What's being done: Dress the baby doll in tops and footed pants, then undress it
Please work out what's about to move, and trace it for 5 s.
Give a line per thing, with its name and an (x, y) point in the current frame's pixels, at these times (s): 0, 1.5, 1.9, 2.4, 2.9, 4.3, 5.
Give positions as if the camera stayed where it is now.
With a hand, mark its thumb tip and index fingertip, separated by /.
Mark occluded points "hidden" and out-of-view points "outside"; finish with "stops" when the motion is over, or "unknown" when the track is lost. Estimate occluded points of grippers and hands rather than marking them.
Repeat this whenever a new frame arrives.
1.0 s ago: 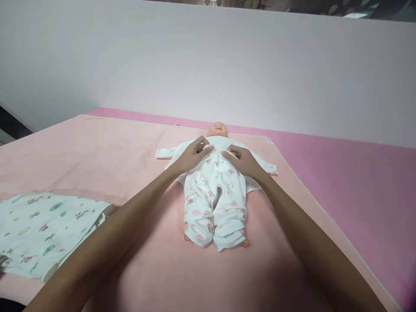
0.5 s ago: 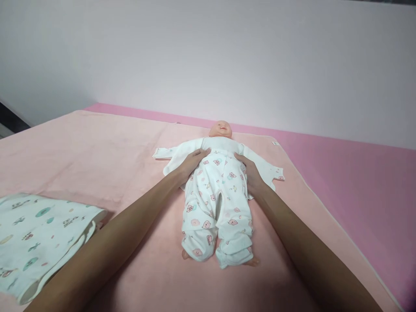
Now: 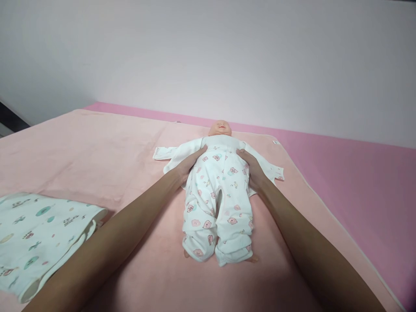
white baby pants with pink prints: (218, 189) (217, 182) (217, 182) (215, 183) (214, 180) (213, 177) (214, 177)
left hand: (210, 145)/(218, 156) (206, 143)/(213, 146) (205, 142)/(205, 150) (213, 142)/(208, 146) (215, 139)/(207, 144) (207, 137)/(200, 146) (207, 136)/(204, 140)
right hand: (236, 149)/(238, 158) (239, 148)/(234, 153) (234, 148)/(241, 160) (231, 149)/(238, 154) (227, 143)/(234, 149) (228, 140)/(234, 145) (228, 137)/(232, 142)

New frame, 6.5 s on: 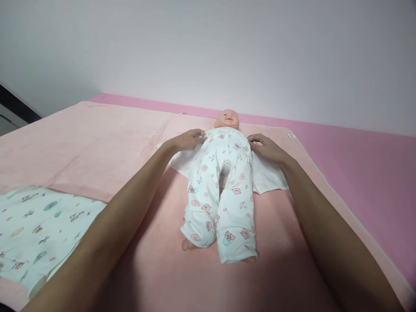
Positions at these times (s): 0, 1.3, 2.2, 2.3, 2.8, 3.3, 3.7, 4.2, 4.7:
white baby pants with pink prints: (222, 173) (223, 172) (223, 174) (223, 173) (223, 173) (221, 180) (221, 185) (216, 204) (217, 216)
left hand: (208, 140)/(206, 140) (207, 150)/(208, 145) (205, 138)/(206, 139) (207, 135)/(207, 136) (209, 132)/(205, 135) (191, 146)/(196, 141) (178, 236)/(181, 225) (168, 260)/(163, 264) (201, 307)/(191, 281)
right hand: (245, 142)/(243, 144) (243, 156)/(241, 150) (249, 146)/(246, 142) (249, 141)/(246, 140) (244, 135)/(244, 139) (248, 163)/(245, 163) (200, 257)/(207, 250) (211, 266)/(213, 275) (256, 298)/(260, 270)

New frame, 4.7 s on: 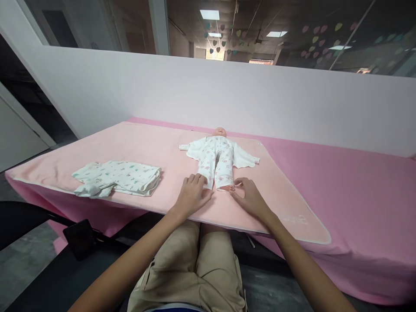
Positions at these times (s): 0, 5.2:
white baby top with pink prints: (241, 155) (235, 146)
left hand: (211, 190)/(207, 185) (209, 144)/(210, 139)
right hand: (232, 190)/(234, 183) (232, 148)/(231, 142)

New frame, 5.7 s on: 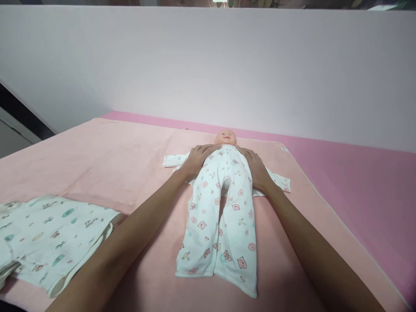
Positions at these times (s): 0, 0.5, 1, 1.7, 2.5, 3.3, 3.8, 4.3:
white baby top with pink prints: (226, 151) (226, 151) (226, 152) (225, 154) (224, 156) (225, 164) (223, 171) (224, 171)
left hand: (214, 165)/(219, 148) (214, 161)/(219, 147) (215, 160)/(219, 146) (210, 151)/(216, 148) (201, 155)/(203, 151) (195, 189)/(195, 187) (190, 201)/(192, 198) (195, 200)/(195, 201)
right hand: (238, 168)/(237, 147) (240, 163)/(236, 148) (239, 162)/(237, 148) (244, 158)/(239, 149) (248, 167)/(248, 160) (253, 203)/(250, 202) (258, 220)/(261, 219) (253, 214)/(249, 219)

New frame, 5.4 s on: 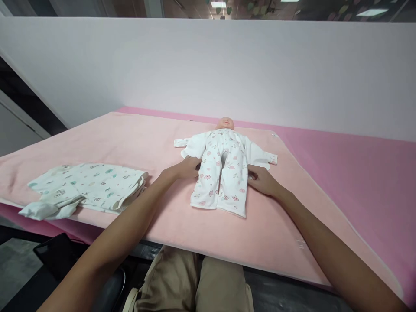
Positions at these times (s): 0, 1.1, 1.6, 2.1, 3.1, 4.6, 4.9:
right hand: (244, 176)/(245, 178) (256, 208)/(255, 201) (252, 229)/(250, 230) (246, 167)/(255, 177) (244, 168)/(237, 173) (267, 167)/(276, 170) (269, 154)/(274, 161)

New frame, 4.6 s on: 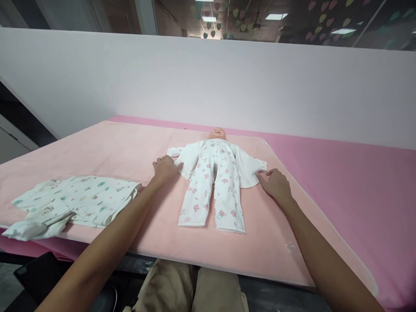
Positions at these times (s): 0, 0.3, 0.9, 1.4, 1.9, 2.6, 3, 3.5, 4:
white baby top with pink prints: (217, 153) (216, 153) (217, 155) (216, 156) (214, 155) (218, 160) (218, 162) (217, 161) (217, 158)
right hand: (257, 173)/(265, 176) (257, 161)/(262, 168) (237, 181)/(238, 177) (238, 184)/(246, 189) (210, 151)/(217, 153) (228, 145)/(230, 148) (225, 140)/(225, 139) (221, 136)/(222, 136) (215, 154)/(224, 153)

